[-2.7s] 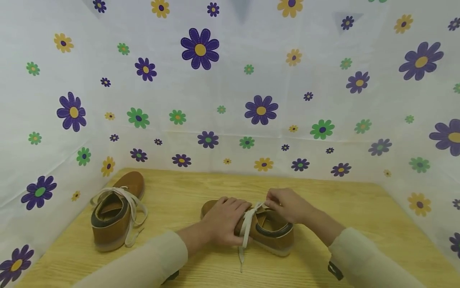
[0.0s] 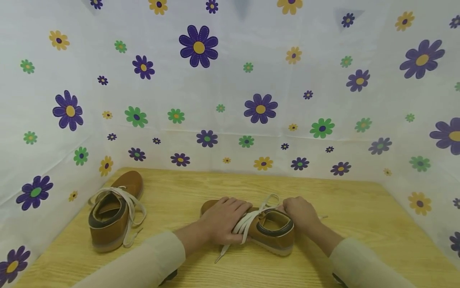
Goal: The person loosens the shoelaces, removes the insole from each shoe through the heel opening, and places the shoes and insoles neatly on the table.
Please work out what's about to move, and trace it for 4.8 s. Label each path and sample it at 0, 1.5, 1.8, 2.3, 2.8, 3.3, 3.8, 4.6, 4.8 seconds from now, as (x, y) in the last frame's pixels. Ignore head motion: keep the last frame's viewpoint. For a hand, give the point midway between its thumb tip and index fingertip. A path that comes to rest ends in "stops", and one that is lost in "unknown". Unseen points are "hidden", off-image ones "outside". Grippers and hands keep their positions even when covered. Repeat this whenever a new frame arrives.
right hand: (276, 207) (275, 210) (278, 210) (280, 211) (283, 211) (287, 211) (291, 211) stops

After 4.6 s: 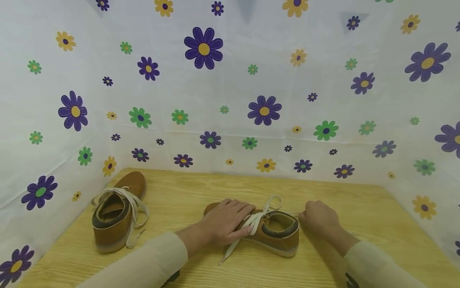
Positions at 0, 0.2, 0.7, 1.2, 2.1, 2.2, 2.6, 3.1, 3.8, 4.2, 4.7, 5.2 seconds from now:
right hand: (296, 213) (297, 213) (311, 215) (314, 215) (319, 216) (321, 217) (322, 217) (308, 206) (280, 217) (294, 209) (284, 190) (264, 195)

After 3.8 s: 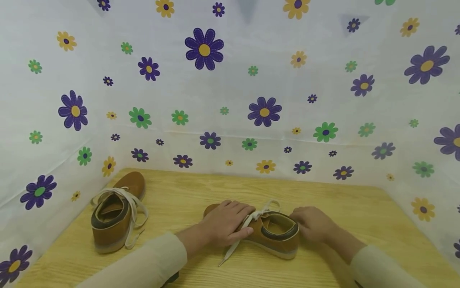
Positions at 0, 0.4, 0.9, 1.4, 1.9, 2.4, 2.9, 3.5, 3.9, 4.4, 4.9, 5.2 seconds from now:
right hand: (279, 218) (293, 211) (283, 191) (264, 196) (265, 209) (267, 210) (267, 210) (268, 208) (269, 208) (271, 208) stops

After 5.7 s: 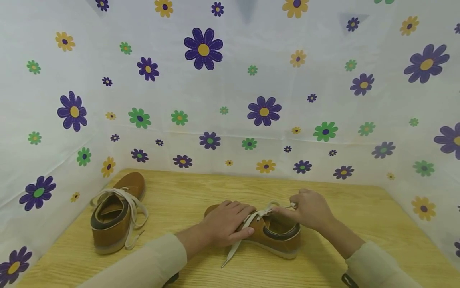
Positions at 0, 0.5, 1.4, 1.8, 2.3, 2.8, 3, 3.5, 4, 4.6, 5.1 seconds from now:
right hand: (276, 208) (276, 208) (280, 208) (284, 208) (285, 207) (287, 206) (287, 207) (291, 205) (292, 206) (296, 206) (301, 204)

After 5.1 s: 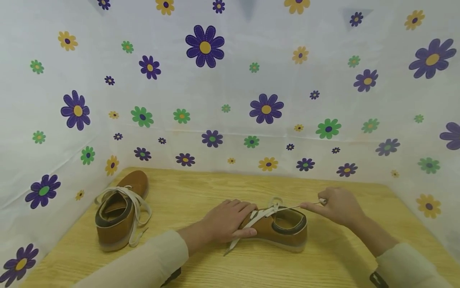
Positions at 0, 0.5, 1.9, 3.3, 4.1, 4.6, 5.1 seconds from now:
white shoelace: (275, 208) (279, 210) (277, 212) (269, 218) (273, 218) (278, 212) (285, 206)
right hand: (303, 202) (317, 199) (294, 210) (257, 207) (264, 208) (271, 206) (284, 202)

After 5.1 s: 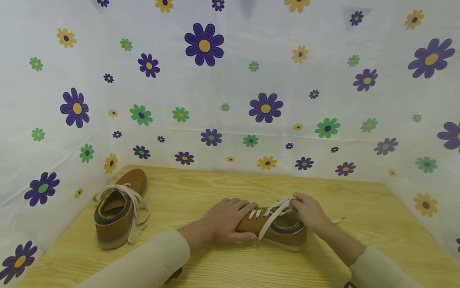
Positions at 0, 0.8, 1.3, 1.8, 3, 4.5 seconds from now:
white shoelace: (284, 205) (308, 202) hidden hidden (326, 216) (326, 216)
right hand: (282, 201) (318, 195) unknown

